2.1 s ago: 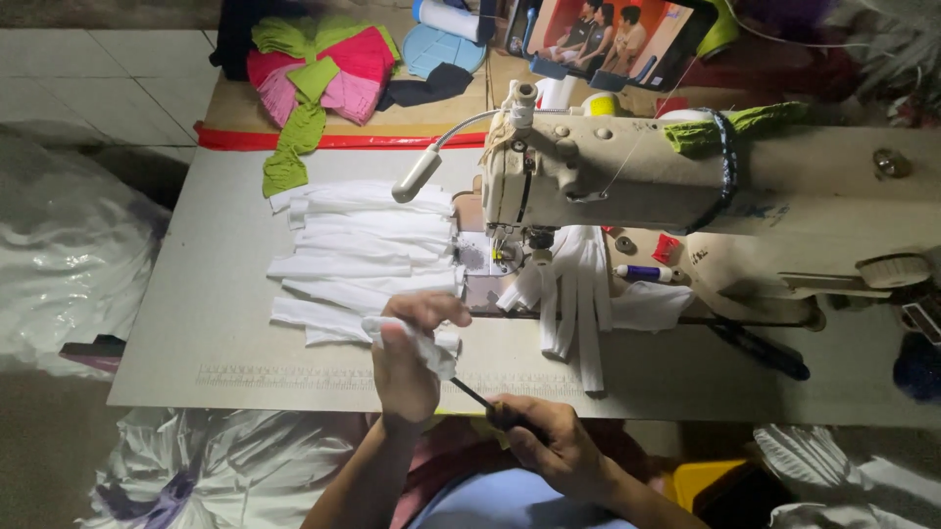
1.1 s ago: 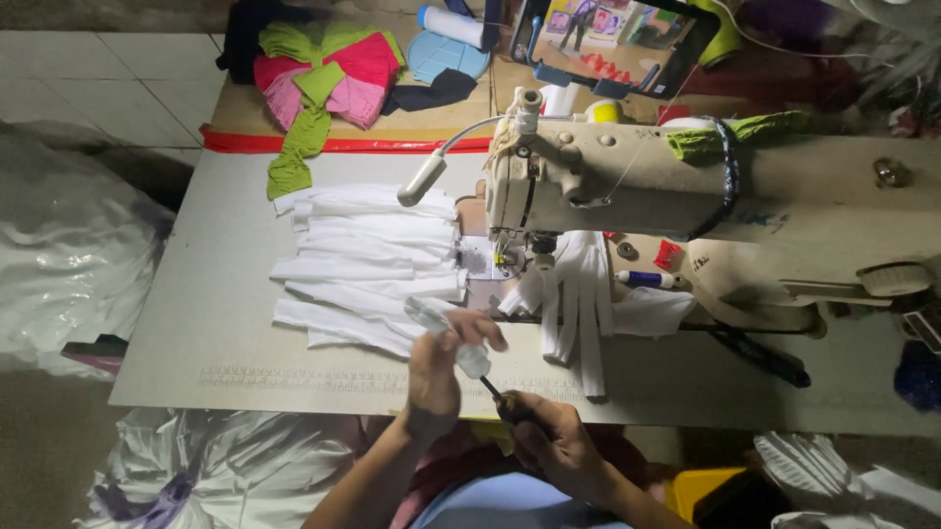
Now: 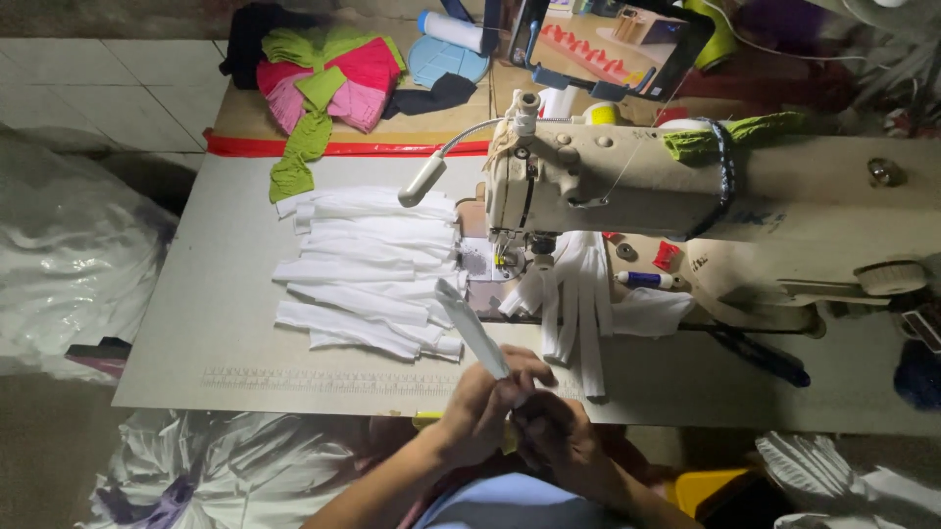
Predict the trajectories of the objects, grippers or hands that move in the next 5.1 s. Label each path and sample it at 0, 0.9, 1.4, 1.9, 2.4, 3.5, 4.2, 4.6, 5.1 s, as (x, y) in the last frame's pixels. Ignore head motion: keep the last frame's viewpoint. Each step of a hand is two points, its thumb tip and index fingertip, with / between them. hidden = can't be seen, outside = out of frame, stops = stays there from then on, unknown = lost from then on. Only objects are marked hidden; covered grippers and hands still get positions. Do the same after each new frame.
black and yellow screwdriver: (509, 385) (500, 376) (605, 346) (617, 356) (613, 364) (643, 341) (550, 376) (532, 392) (607, 358)
white fabric strip: (478, 338) (510, 382) (526, 395) (564, 399) (562, 405) (579, 361) (578, 306) stops
white fabric strip: hidden hidden hidden hidden hidden hidden (383, 263) (369, 251) (431, 324)
left hand: (503, 381)/(537, 377) (497, 382)/(531, 396) (520, 399)/(498, 418) (530, 432)/(520, 378) (551, 432)/(545, 378) (565, 331)/(572, 333) (384, 271)/(390, 262) (377, 253)/(374, 241) (431, 308)/(412, 303)
right hand: (533, 423)/(508, 411) (542, 426)/(529, 416) (536, 407)/(568, 394) (588, 402)/(597, 391) (568, 409)/(598, 395) (580, 386)/(612, 387) (528, 414)/(539, 408) (521, 421)/(534, 418) (623, 386)/(613, 372)

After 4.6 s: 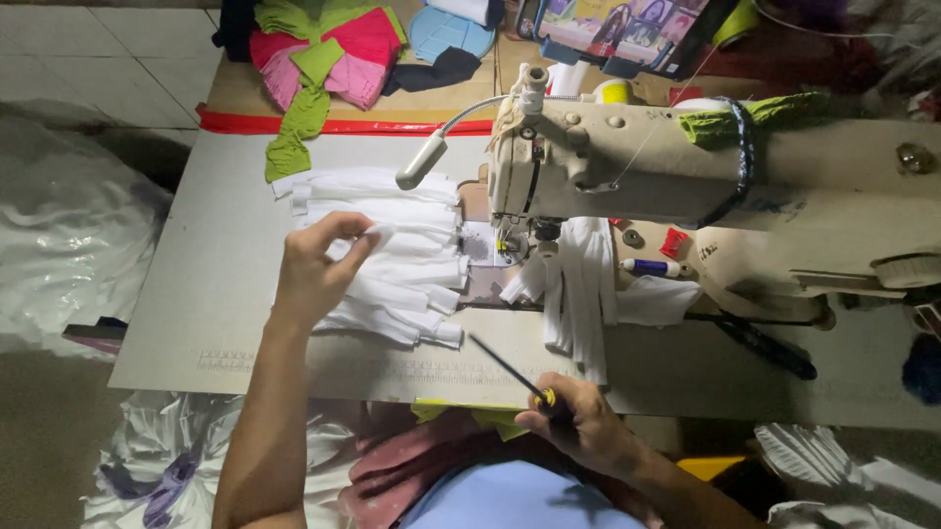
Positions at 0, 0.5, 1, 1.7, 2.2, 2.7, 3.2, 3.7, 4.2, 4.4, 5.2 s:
black and yellow screwdriver: (535, 389) (613, 356) (606, 359) (631, 325) (634, 325) (638, 325) (639, 330) (650, 346) (646, 360) (645, 354) (634, 361)
white fabric strip: (368, 241) (432, 320) (448, 308) (468, 315) (467, 314) (470, 316) (472, 318) (526, 349) (494, 376) (497, 367) (512, 371)
left hand: (376, 243)/(373, 230) (432, 303)/(412, 298) (447, 316)/(426, 286) (471, 316)/(446, 295) (470, 312)/(446, 296) (475, 313)/(450, 296) (482, 320)/(454, 301) (534, 367)/(516, 357) (508, 366)/(513, 330) (500, 360)/(503, 351) (524, 369)/(535, 358)
right hand: (523, 420)/(537, 416) (629, 386)/(619, 369) (630, 371)/(634, 335) (647, 344)/(671, 303) (649, 344)/(674, 302) (658, 341)/(680, 305) (656, 347)/(681, 309) (709, 359)/(688, 319) (676, 373)/(679, 333) (678, 368)/(680, 327) (655, 374)/(666, 338)

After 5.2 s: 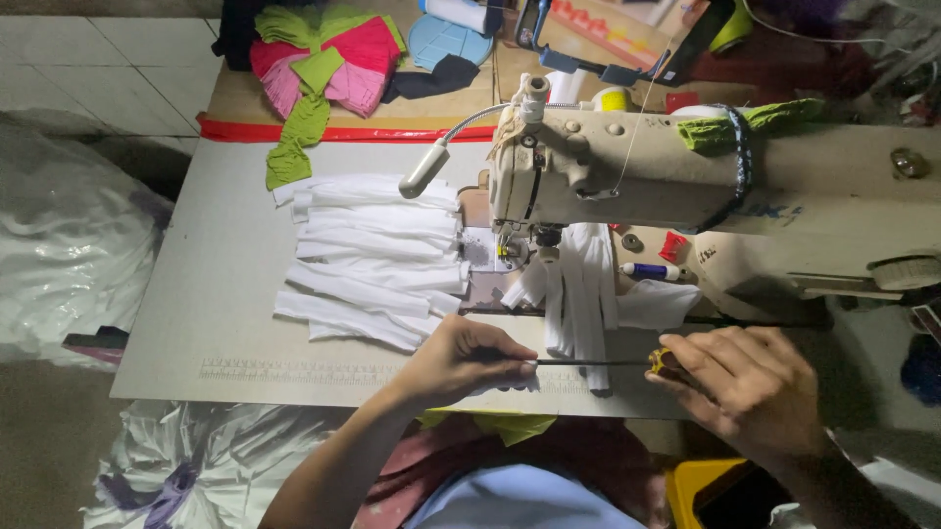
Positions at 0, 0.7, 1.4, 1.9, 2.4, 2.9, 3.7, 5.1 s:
black and yellow screwdriver: (635, 363) (652, 365) (588, 347) (539, 388) (530, 383) (510, 375) (520, 374) (519, 380)
white fabric strip: (515, 375) (514, 365) (479, 285) (460, 307) (468, 312) (458, 318) (463, 296) (469, 326)
left hand: (527, 372)/(537, 362) (513, 368)/(526, 361) (453, 324)/(473, 339) (436, 307)/(482, 326) (455, 311)/(494, 324) (432, 304)/(465, 318) (465, 302)/(493, 327) (475, 327)/(515, 333)
right hand: (657, 376)/(667, 340) (668, 383)/(680, 343) (599, 377)/(610, 347) (555, 422)/(548, 385) (549, 416)/(535, 391) (527, 405)/(519, 377) (537, 402)/(517, 386) (537, 412)/(522, 402)

